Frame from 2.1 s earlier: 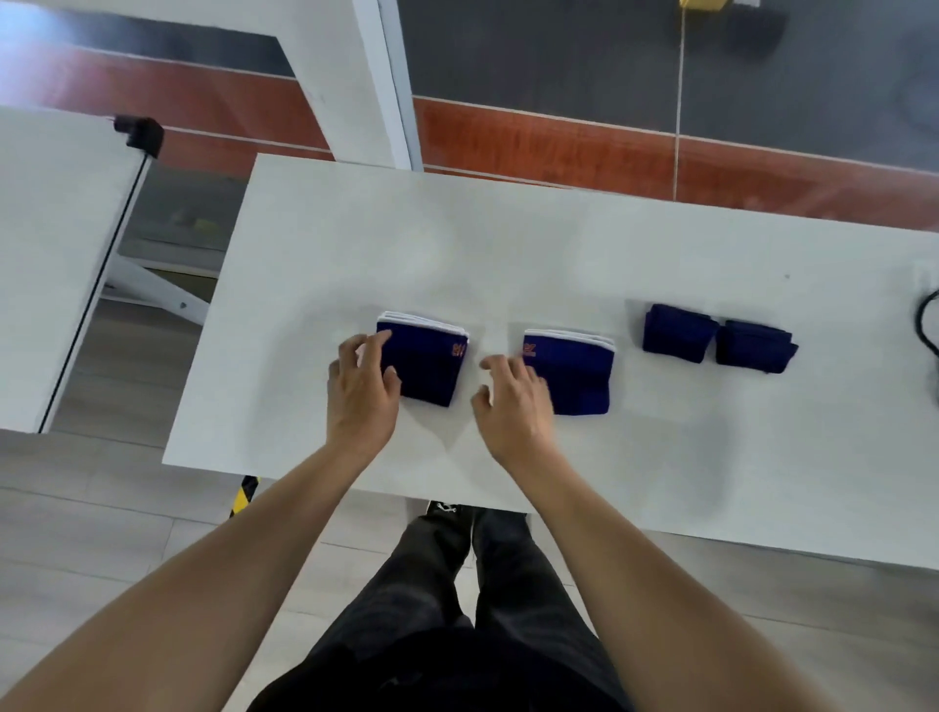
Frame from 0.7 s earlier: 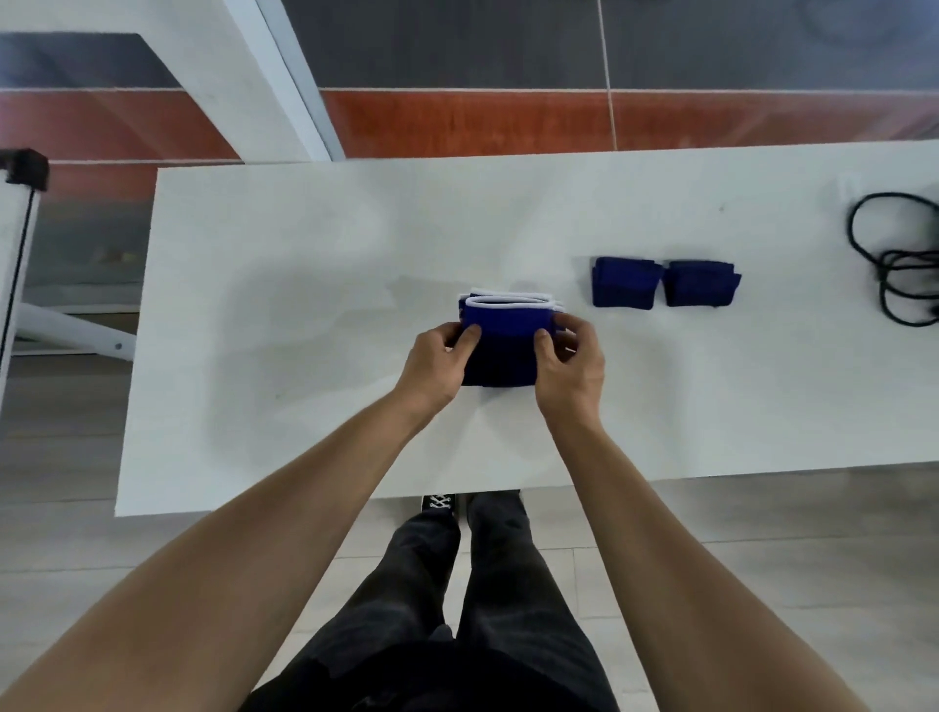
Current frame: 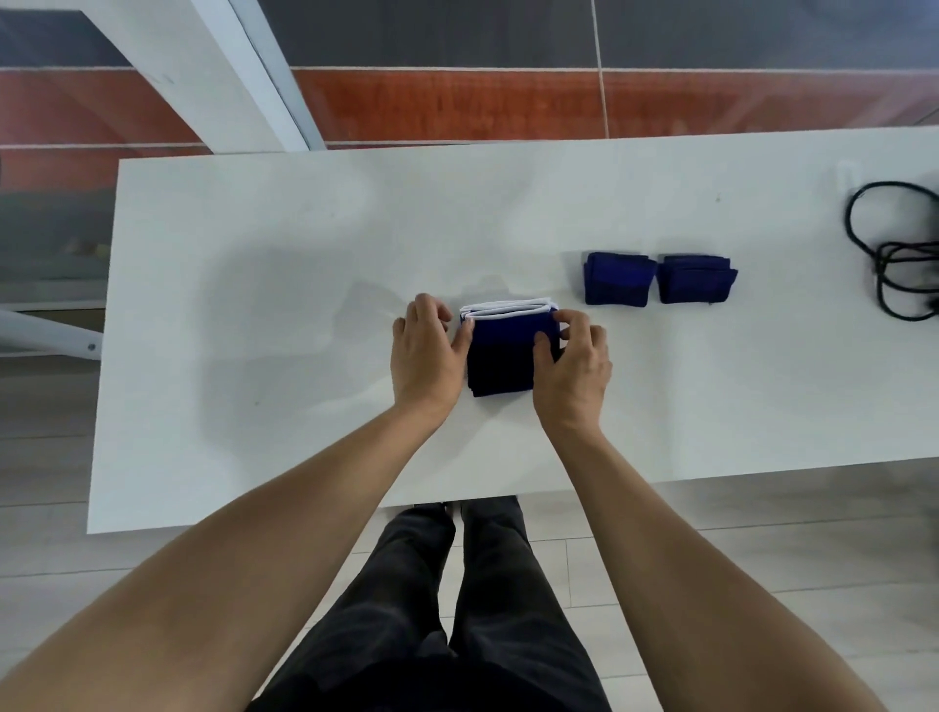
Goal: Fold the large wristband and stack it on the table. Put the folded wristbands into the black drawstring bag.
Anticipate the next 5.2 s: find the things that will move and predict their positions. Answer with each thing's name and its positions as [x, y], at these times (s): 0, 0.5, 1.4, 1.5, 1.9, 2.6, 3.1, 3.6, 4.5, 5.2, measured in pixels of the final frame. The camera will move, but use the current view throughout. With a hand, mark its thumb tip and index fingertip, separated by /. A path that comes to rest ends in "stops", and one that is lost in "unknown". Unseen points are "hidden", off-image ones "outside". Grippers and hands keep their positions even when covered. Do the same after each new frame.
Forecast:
large blue wristband with white trim: [511, 348] [511, 342] [483, 348] stops
small navy wristband: [618, 279] [618, 279] [616, 288] [618, 292] [639, 310] [933, 257] outside outside outside outside
small navy wristband: [695, 279] [695, 279] [700, 273] [695, 274] [708, 287] outside outside outside outside outside
left hand: [466, 319]/[449, 324] [500, 356]/[502, 335] [631, 296]/[621, 251] [634, 301]/[622, 261] [652, 325]/[634, 295] outside/[938, 234] outside outside outside outside
right hand: [545, 336]/[556, 318] [549, 356]/[549, 323] [701, 279]/[700, 226] [695, 281]/[690, 238] [715, 302]/[715, 276] outside outside outside outside outside

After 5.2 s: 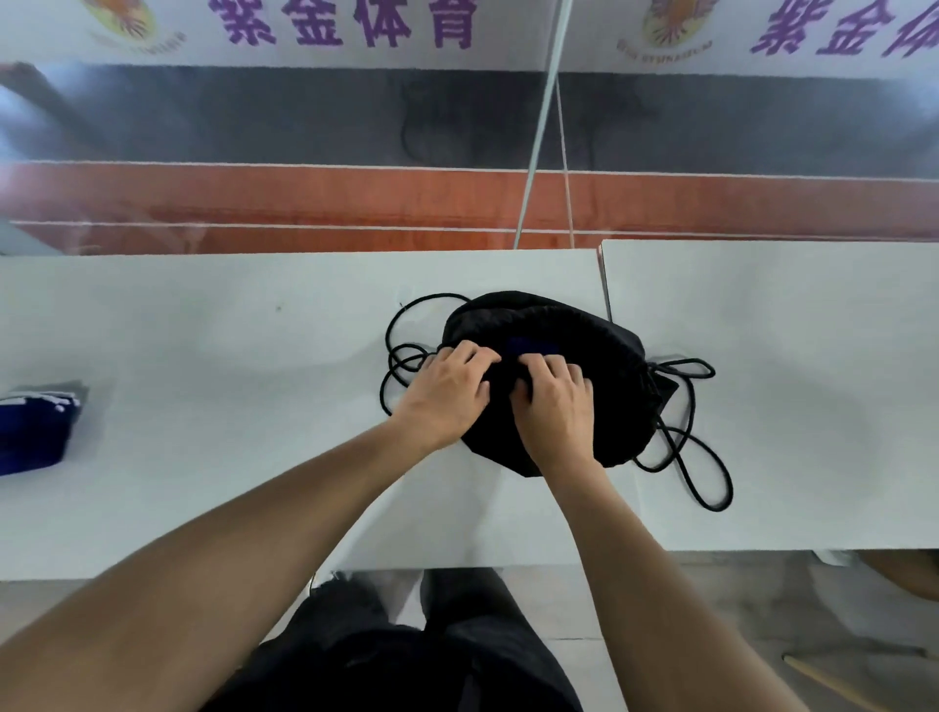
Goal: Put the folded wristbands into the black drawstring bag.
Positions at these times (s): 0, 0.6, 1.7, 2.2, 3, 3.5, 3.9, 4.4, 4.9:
large blue wristband with white trim: [34, 432] [34, 432] [59, 430] [83, 440] [184, 429] [361, 481] [469, 441] [535, 381] [571, 383]
large blue wristband with white trim: [38, 432] [38, 432] [51, 428] [72, 439] [174, 433] [354, 486] [465, 445] [534, 381] [573, 382]
left hand: [485, 380]/[495, 354] [177, 464]/[186, 428] outside outside [45, 432]/[55, 404] [269, 506]/[265, 463] [413, 456]/[405, 418] [489, 388]/[488, 360] [515, 375]/[530, 347]
right hand: [524, 385]/[525, 365] [262, 432]/[265, 397] outside/[42, 389] [1, 430]/[50, 395] [113, 437]/[169, 410] [313, 497]/[380, 462] [457, 444]/[501, 421] [544, 377]/[555, 373] [598, 379]/[593, 377]

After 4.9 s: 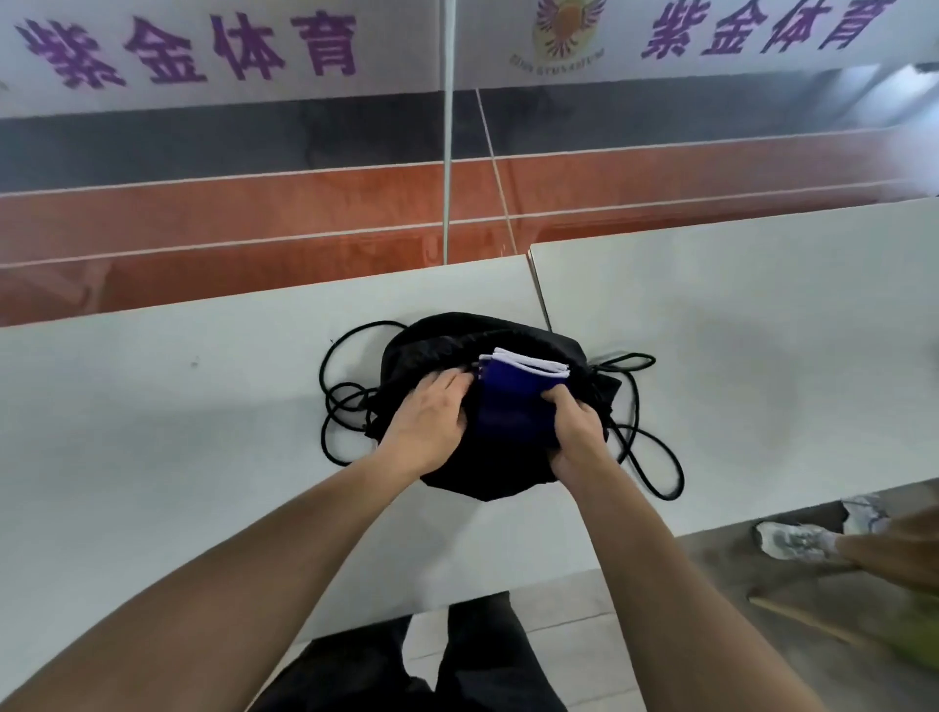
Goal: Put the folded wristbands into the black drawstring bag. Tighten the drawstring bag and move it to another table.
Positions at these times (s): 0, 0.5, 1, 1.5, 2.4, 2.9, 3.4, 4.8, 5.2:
large blue wristband with white trim: [519, 396] [514, 386] [542, 375] [525, 380] hidden hidden hidden hidden hidden
large blue wristband with white trim: [521, 396] [515, 386] [542, 375] hidden hidden hidden hidden hidden hidden
black drawstring bag: [489, 407] [486, 399] [500, 394] [501, 398] [504, 406] [481, 404] [456, 404] [474, 399] [485, 383]
left hand: [459, 406]/[471, 373] [458, 417]/[463, 378] [456, 398]/[463, 363] [459, 404]/[461, 365] [360, 404]/[367, 413] [181, 298]/[183, 354] [231, 306]/[245, 358] [376, 362]/[342, 368] [252, 286]/[236, 308]
right hand: [542, 397]/[538, 394] [527, 380]/[530, 368] [563, 372]/[574, 360] [555, 375]/[557, 360] [656, 347]/[649, 354] [799, 290]/[815, 343] [589, 408]/[576, 351] [640, 304]/[634, 293] [708, 318]/[725, 298]

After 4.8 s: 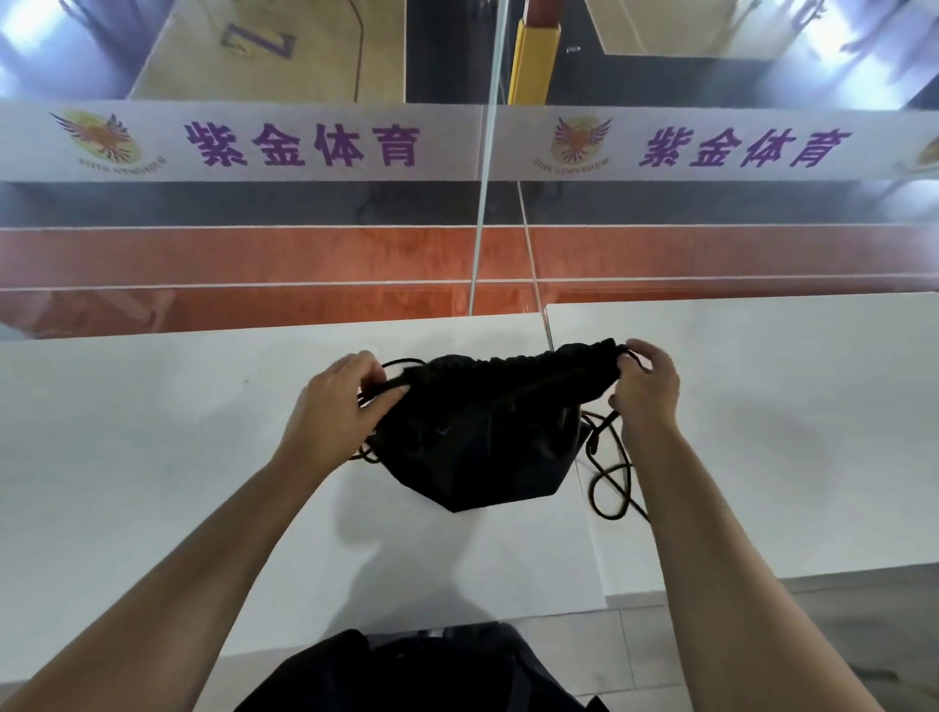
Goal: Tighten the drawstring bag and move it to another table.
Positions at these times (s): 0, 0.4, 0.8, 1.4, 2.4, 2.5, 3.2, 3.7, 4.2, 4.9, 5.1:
black drawstring bag: [481, 427] [492, 414] [491, 420] [498, 414] [538, 698] outside hidden hidden hidden hidden hidden
left hand: [403, 385]/[375, 387] [314, 316]/[301, 331] [314, 323]/[310, 345] [466, 375]/[465, 342] [519, 570]/[516, 564] [564, 674]/[558, 663] unknown
right hand: [631, 359]/[626, 350] [693, 377]/[706, 361] [709, 376]/[717, 367] [538, 405]/[560, 360] outside outside unknown

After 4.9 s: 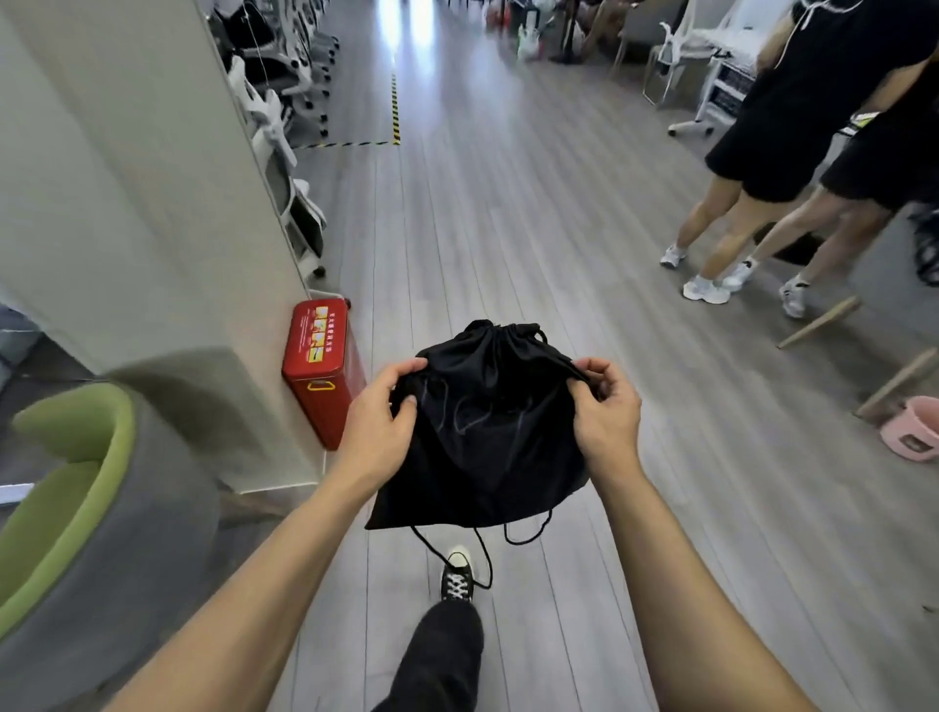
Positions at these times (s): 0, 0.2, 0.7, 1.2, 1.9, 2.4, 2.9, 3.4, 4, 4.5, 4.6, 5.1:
black drawstring bag: [484, 429] [495, 328] [520, 188] [532, 99] [542, 46] [561, 15] [580, 5] outside outside outside outside outside
left hand: [409, 398]/[424, 363] [440, 303]/[452, 274] [480, 166]/[488, 145] [503, 83]/[509, 72] [525, 28]/[530, 20] [547, 0]/outside outside outside outside outside outside outside
right hand: [571, 378]/[573, 367] [566, 289]/[567, 278] [566, 157]/[567, 148] [565, 84]/[566, 78] [570, 34]/[571, 28] [584, 7]/[585, 3] outside outside outside outside outside outside

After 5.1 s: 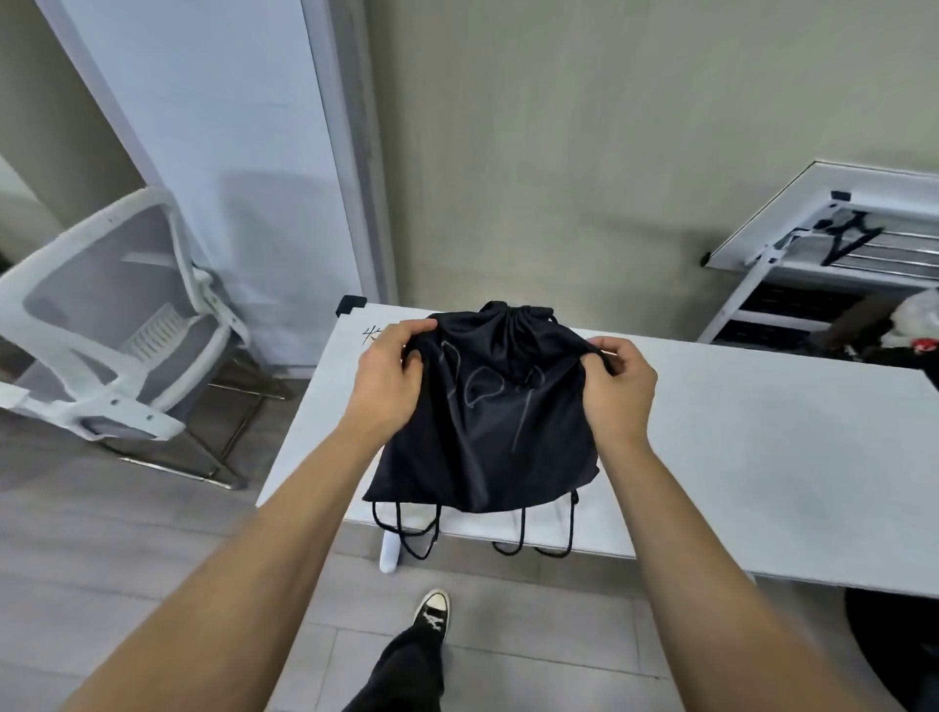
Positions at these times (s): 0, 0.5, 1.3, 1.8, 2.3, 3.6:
black drawstring bag: [490, 411] [495, 363] [499, 383] [498, 388] [511, 381] [498, 393]
left hand: [409, 352]/[431, 322] [459, 317]/[459, 283] [443, 455]/[407, 425] [436, 507]/[424, 510] [462, 409]/[461, 399] [434, 449]/[429, 424]
right hand: [589, 358]/[583, 343] [560, 312]/[573, 298] [548, 422]/[575, 418] [535, 516]/[547, 520] [588, 424]/[590, 408] [531, 437]/[555, 421]

